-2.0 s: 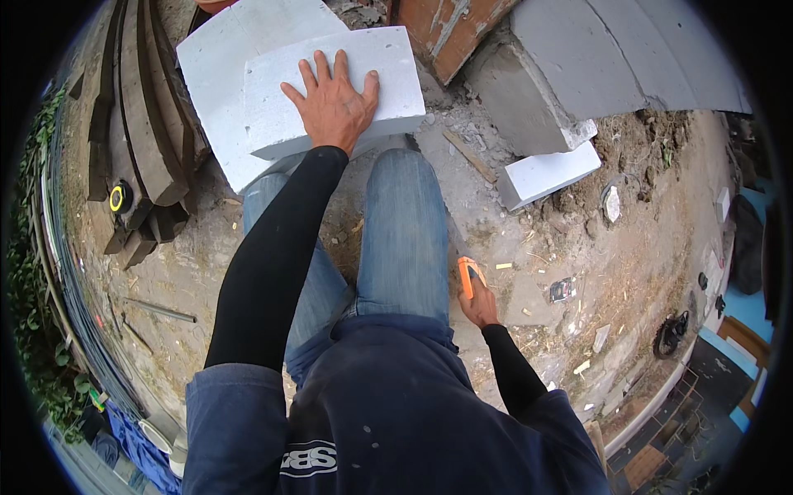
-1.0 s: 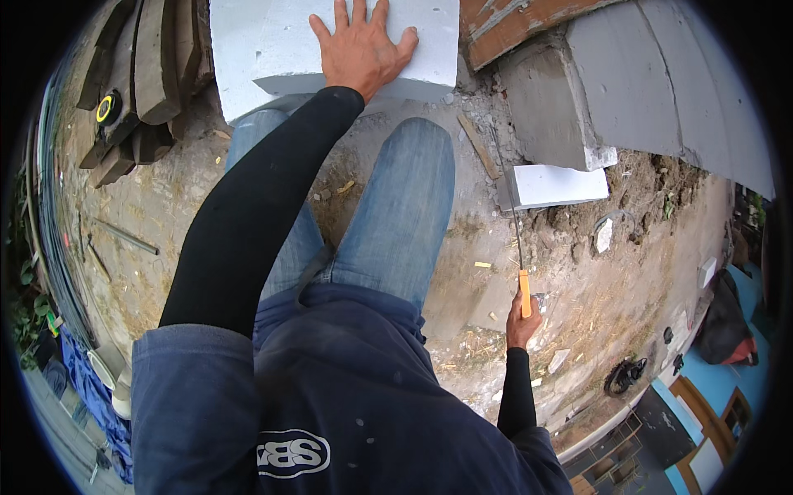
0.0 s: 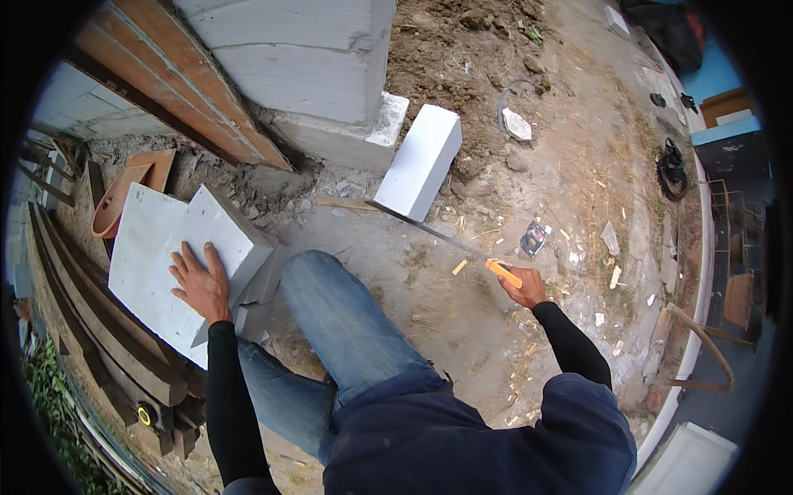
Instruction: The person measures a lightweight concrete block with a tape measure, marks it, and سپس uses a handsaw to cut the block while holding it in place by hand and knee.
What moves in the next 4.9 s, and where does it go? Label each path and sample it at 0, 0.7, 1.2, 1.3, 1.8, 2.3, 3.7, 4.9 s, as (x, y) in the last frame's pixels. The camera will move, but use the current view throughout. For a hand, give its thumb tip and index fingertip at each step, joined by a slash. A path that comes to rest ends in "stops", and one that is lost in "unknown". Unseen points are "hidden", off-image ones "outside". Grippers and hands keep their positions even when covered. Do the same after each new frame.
orange-handled handsaw: (446, 239) (349, 260) (362, 265) stops
short white concrete block: (217, 257) (211, 256) (208, 250) (208, 257) (213, 254) (271, 250) (443, 172) (451, 175)
right hand: (500, 278)/(512, 282) (368, 263)/(376, 255) (246, 224)/(267, 212) (248, 223)/(283, 220) (214, 266)/(253, 250) (289, 252)/(328, 243) (435, 171)/(475, 158) (329, 218)/(347, 179)

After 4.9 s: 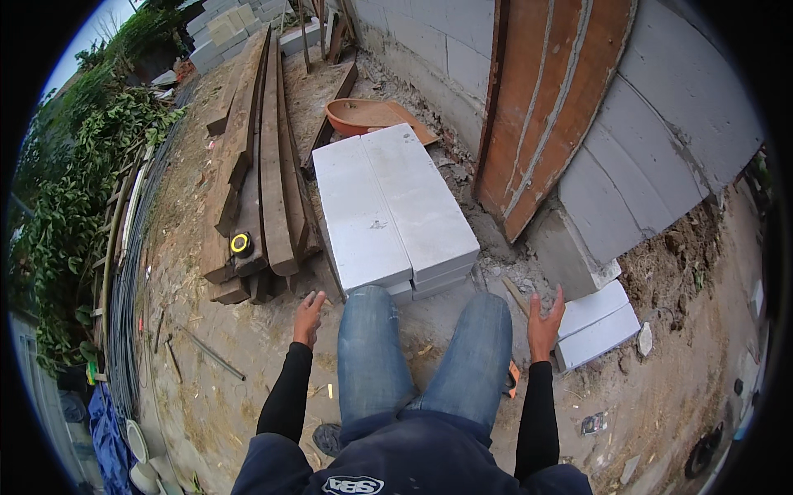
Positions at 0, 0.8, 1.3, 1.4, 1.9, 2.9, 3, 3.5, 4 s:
long white concrete block: (419, 198) (419, 198) (419, 198) (419, 198) (419, 198) (425, 200) (436, 204) (410, 198) (429, 201)
left hand: (323, 292)/(313, 292) (346, 290)/(342, 288) (406, 281)/(401, 277) (410, 270)/(410, 274) (433, 274)/(407, 265) (416, 283)/(412, 270) (424, 282)/(420, 270) (359, 327)/(351, 298) (380, 361)/(359, 320)
right hand: (535, 296)/(559, 286) (465, 244)/(494, 241) (460, 246)/(486, 242) (453, 243)/(478, 238) (446, 244)/(472, 238) (417, 266)/(437, 252) (433, 263)/(448, 256) (426, 247)/(431, 254) (444, 246)/(446, 265)

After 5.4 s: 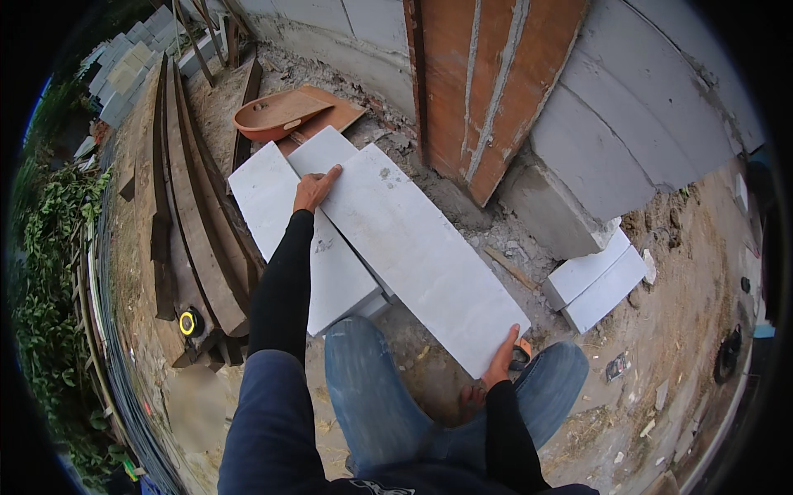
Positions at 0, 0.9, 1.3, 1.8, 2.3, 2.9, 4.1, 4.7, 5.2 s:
long white concrete block: (419, 254) (427, 241) (366, 246) (368, 277) (368, 272) (361, 266) (351, 289) (326, 292) (326, 287)
yellow and black tape measure: (188, 323) (188, 323) (188, 323) (188, 323) (188, 323) (188, 323) (188, 323) (188, 323) (200, 311)
left hand: (338, 166)/(326, 177) (375, 137)/(350, 132) (218, 213)/(217, 208) (254, 361)/(263, 349) (283, 373)/(282, 364) (274, 364)/(270, 354) (278, 401)/(278, 388) (253, 393)/(252, 387) (213, 310)/(188, 298)
right hand: (517, 326)/(498, 324) (504, 324)/(488, 320) (514, 265)/(496, 265) (483, 194)/(481, 200) (465, 169)/(461, 177) (457, 169)/(453, 177) (476, 186)/(461, 188) (452, 208)/(447, 209) (528, 303)/(522, 293)

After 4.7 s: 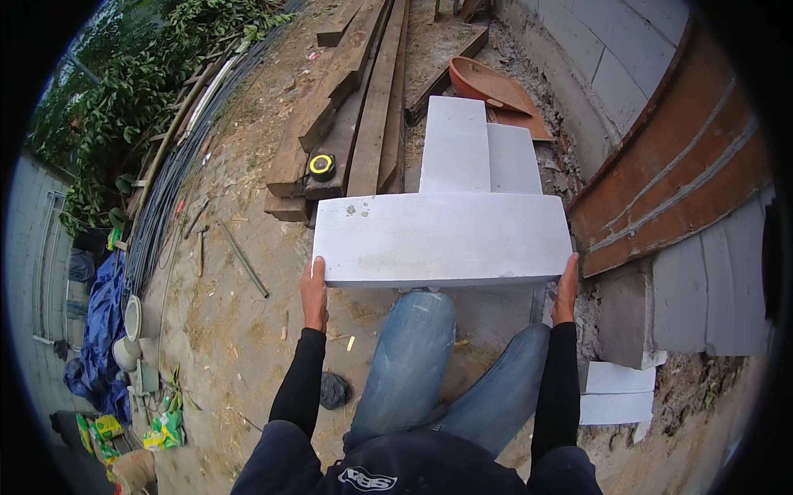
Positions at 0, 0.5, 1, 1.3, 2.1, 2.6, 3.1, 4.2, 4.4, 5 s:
orange-handled handsaw: (537, 307) (537, 307) (537, 307) (537, 307) (537, 307) (537, 307) (521, 353) (538, 366) (552, 375) (496, 292)
yellow and black tape measure: (322, 166) (330, 167) (376, 166) (481, 302) (322, 276) (304, 265) (302, 270) (314, 262) (307, 265) (320, 267)
left hand: (322, 259)/(319, 256) (343, 175)/(330, 150) (379, 168)/(376, 157) (491, 307)/(482, 291) (318, 271)/(315, 270) (314, 261)/(306, 263) (312, 266)/(303, 267) (325, 263)/(319, 257) (316, 262)/(310, 257) (331, 268)/(326, 265)
right hand: (578, 257)/(568, 256) (566, 367)/(562, 360) (592, 323)/(599, 314) (504, 298)/(500, 292) (573, 267)/(569, 270) (564, 283)/(564, 282) (503, 404)/(509, 407) (521, 412)/(523, 414) (529, 425)/(529, 431) (486, 395)/(485, 401)

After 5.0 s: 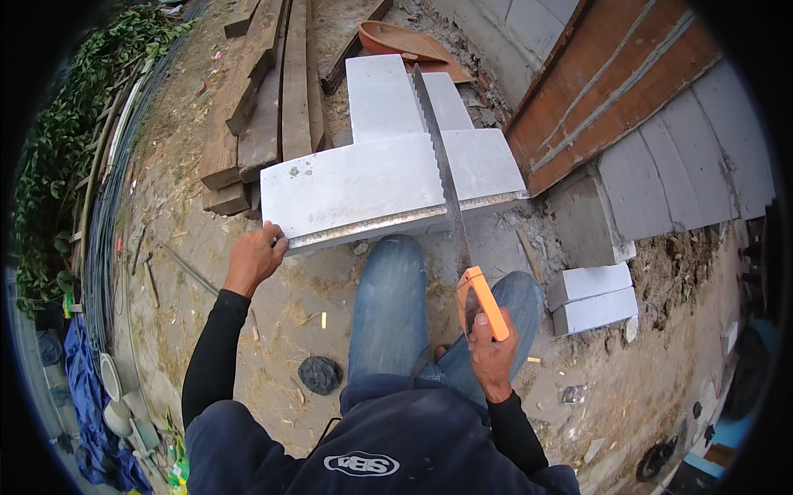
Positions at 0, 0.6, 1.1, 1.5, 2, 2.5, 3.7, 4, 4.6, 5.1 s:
orange-handled handsaw: (455, 217) (413, 228) (426, 220) (427, 221) (418, 230) (416, 227) (414, 237) (573, 214) (591, 243) (437, 188)
yellow and black tape measure: (273, 243) (281, 260) (286, 253) (282, 249) (280, 248) (283, 248) (287, 269) (268, 254) (268, 149) (274, 169)
left hand: (284, 240)/(277, 240) (288, 256)/(283, 252) (289, 249)/(284, 248) (285, 247)/(278, 247) (287, 246)/(283, 243) (289, 246)/(285, 243) (288, 268)/(284, 268) (273, 254)/(269, 251) (270, 144)/(271, 141) (279, 162)/(278, 162)
right hand: (479, 315)/(479, 323) (435, 308)/(442, 316) (437, 320)/(447, 327) (439, 320)/(448, 328) (432, 318)/(439, 324) (433, 310)/(440, 318) (431, 324)/(440, 336) (553, 338)/(547, 346) (559, 354)/(550, 358) (472, 279)/(476, 281)

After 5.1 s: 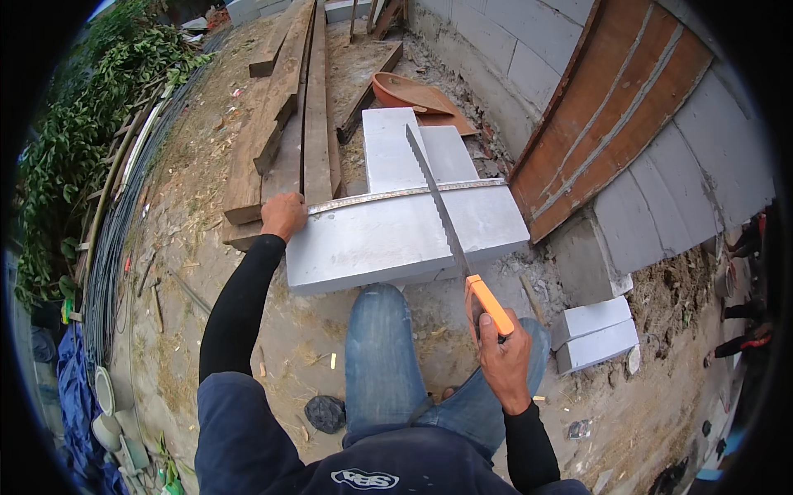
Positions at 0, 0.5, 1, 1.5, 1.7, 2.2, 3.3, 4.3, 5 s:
orange-handled handsaw: (451, 235) (430, 237) (428, 239) (428, 241) (429, 240) (430, 245) (429, 249) (443, 285) (441, 301)
yellow and black tape measure: (295, 212) (299, 211) (300, 211) (301, 211) (312, 228) (299, 329) hidden hidden hidden
left hand: (301, 206)/(300, 205) (301, 205)/(299, 207) (301, 203)/(300, 206) (304, 206)/(303, 205) (319, 224)/(315, 222) (330, 329)/(304, 303) (308, 246)/(295, 204) stops
right hand: (484, 316)/(487, 318) (462, 295)/(462, 302) (458, 294)/(461, 303) (458, 286)/(460, 297) (458, 275)/(461, 292) (463, 282)/(463, 296) (458, 312)/(457, 324) (469, 367)/(473, 378) (468, 401)/(474, 413)

